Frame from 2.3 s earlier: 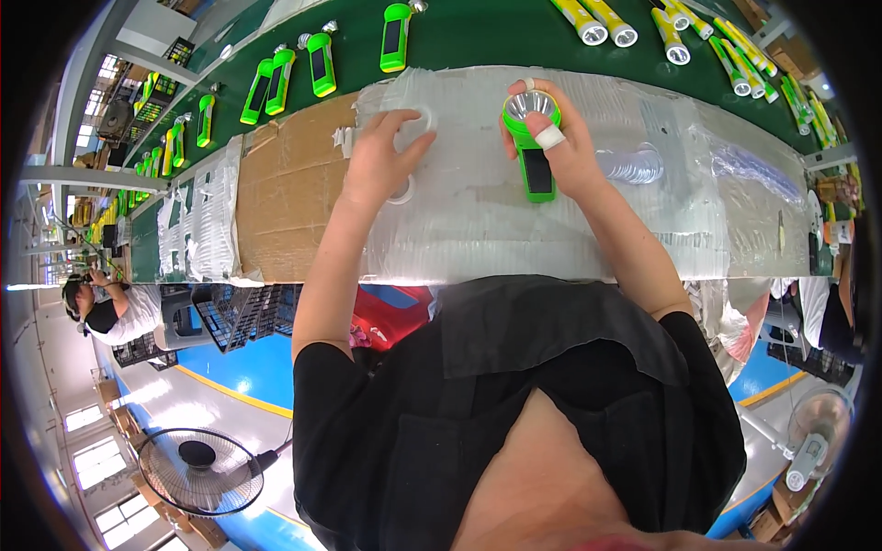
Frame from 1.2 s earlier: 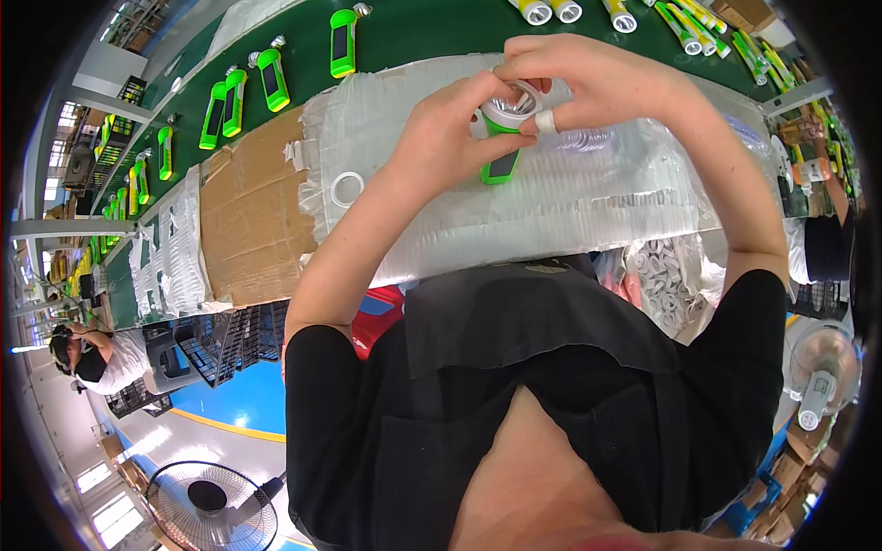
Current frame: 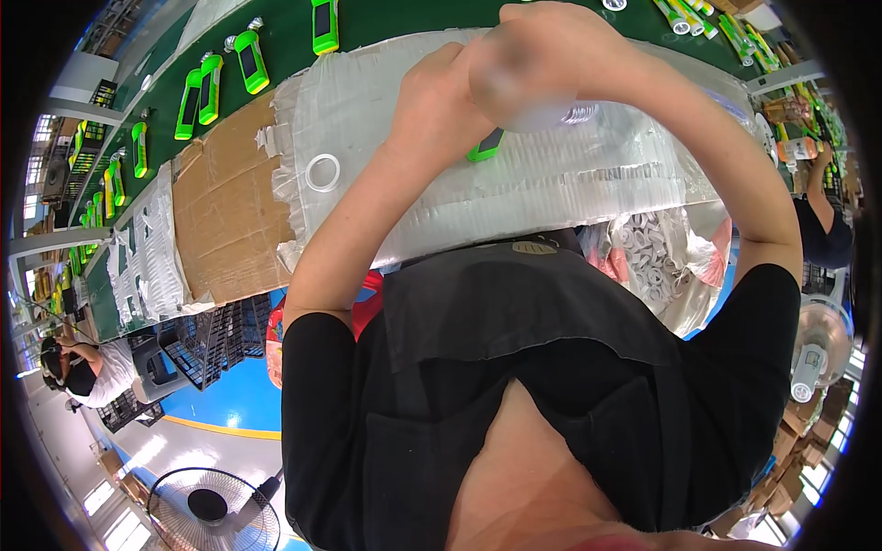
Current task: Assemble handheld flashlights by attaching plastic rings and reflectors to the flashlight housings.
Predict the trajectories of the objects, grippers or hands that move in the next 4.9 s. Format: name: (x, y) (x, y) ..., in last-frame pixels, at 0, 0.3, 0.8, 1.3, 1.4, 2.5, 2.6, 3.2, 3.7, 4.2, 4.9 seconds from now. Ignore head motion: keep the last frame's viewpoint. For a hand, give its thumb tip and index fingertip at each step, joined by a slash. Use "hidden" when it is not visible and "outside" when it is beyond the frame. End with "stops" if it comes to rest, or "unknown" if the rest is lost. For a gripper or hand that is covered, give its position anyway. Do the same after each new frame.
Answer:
green flashlight with solar panel: (487, 135) (493, 120) (488, 110) (456, 104) (456, 65) outside stops
green flashlight with solar panel: (324, 23) (324, 23) (324, 23) (324, 23) (324, 23) (485, 168) (496, 188) (526, 189) (606, 178) (625, 180) (542, 187)
white plastic ring: (507, 64) (511, 60) (492, 65) (450, 97) (458, 71) outside stops
silver reflector cup: outside outside outside outside outside (465, 74) (451, 82) (561, 103) (624, 125) (646, 130) (551, 82)
clear plastic lens: hidden hidden hidden hidden hidden hidden hidden hidden hidden (510, 112) (525, 135)
left hand: (522, 97)/(503, 64) (527, 95)/(506, 62) (515, 97)/(490, 59) (496, 90)/(475, 28) (479, 61)/outside (438, 28)/(507, 46) (454, 25)/(495, 56) (556, 139)/(559, 112) (530, 137)/(517, 82) (524, 128)/(521, 91) (510, 149)/(532, 121)
right hand: (496, 82)/(529, 45) (488, 87)/(519, 50) (505, 99)/(505, 49) (463, 149)/(435, 109) (438, 55)/(411, 25) (501, 107)/(457, 129) (510, 117)/(463, 128) (537, 98)/(505, 92) (617, 129)/(587, 109) (636, 135)/(600, 115) (518, 141)/(492, 131)

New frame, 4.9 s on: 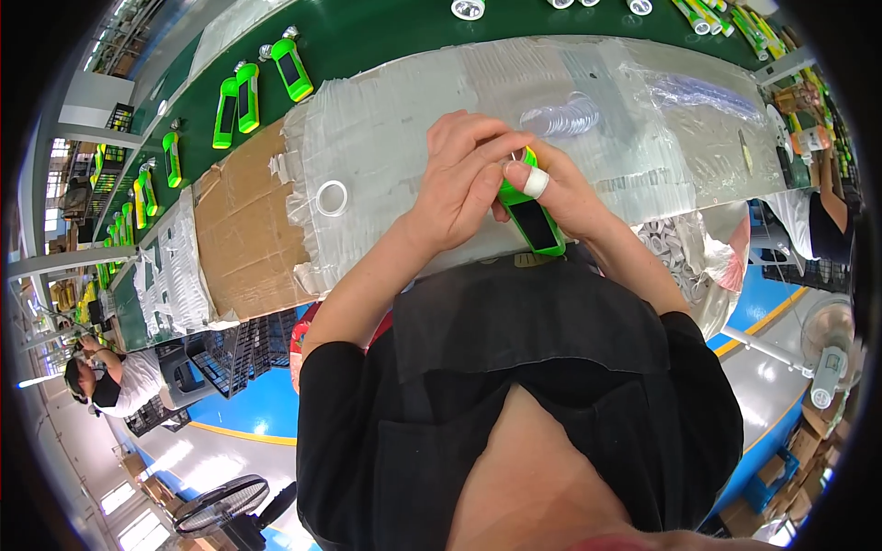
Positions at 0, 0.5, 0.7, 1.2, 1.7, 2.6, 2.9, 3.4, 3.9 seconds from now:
green flashlight with solar panel: (528, 209) (465, 127) (459, 145) (460, 148) (475, 137) (485, 141) (480, 135) (393, 124) outside
white plastic ring: (332, 198) (332, 198) (340, 177) (427, 105) (470, 92) (486, 94) (471, 96) (349, 79) hidden
silver reflector cup: (528, 104) (453, 85) (440, 111) (432, 109) (470, 94) (486, 93) (471, 94) hidden hidden
clear plastic lens: (514, 154) (461, 83) (446, 111) (432, 111) (468, 93) (489, 89) (475, 91) hidden hidden
left hand: (500, 170)/(521, 139) (350, 200)/(322, 169) (359, 195)/(344, 189) (438, 146)/(428, 110) (477, 141)/(465, 94) (501, 127)/(483, 95) (484, 130)/(466, 95) (351, 68)/(366, 47) (544, 18)/outside
right hand: (506, 161)/(483, 151) (451, 93)/(434, 71) (435, 125)/(421, 98) (439, 125)/(423, 98) (484, 115)/(457, 72) (488, 112)/(490, 69) (479, 166)/(483, 99) (414, 163)/(417, 123) (657, 274)/(661, 267)

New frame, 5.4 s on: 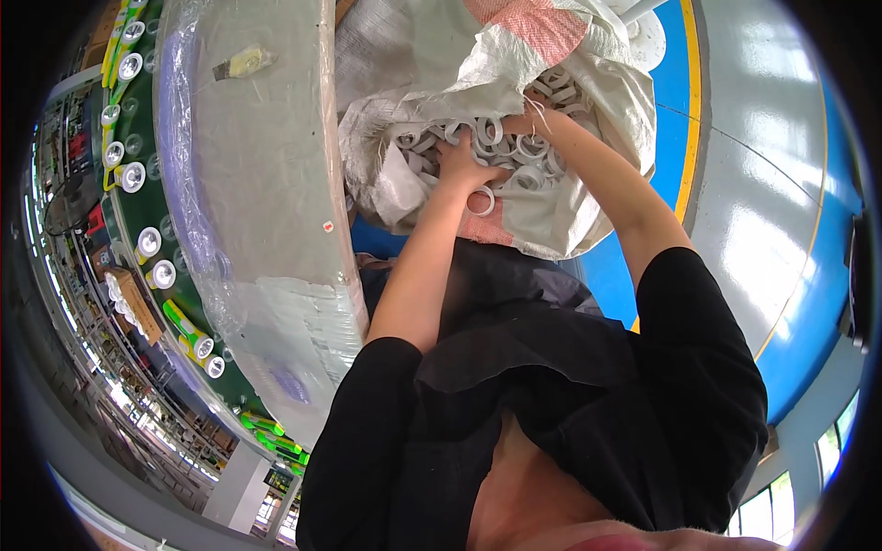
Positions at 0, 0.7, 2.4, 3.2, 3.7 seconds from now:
bunch of white plastic rings: (493, 143) (466, 159) (209, 258) (298, 411) (312, 420)
left hand: (507, 173)/(466, 128) (468, 171)/(444, 144) (243, 309)/(124, 293) (322, 423)/(290, 427) (336, 447)/(310, 442)
right hand: (490, 142)/(480, 110) (465, 158)/(462, 128) (187, 393)/(150, 369) (303, 433)/(284, 418) (310, 426)/(291, 428)

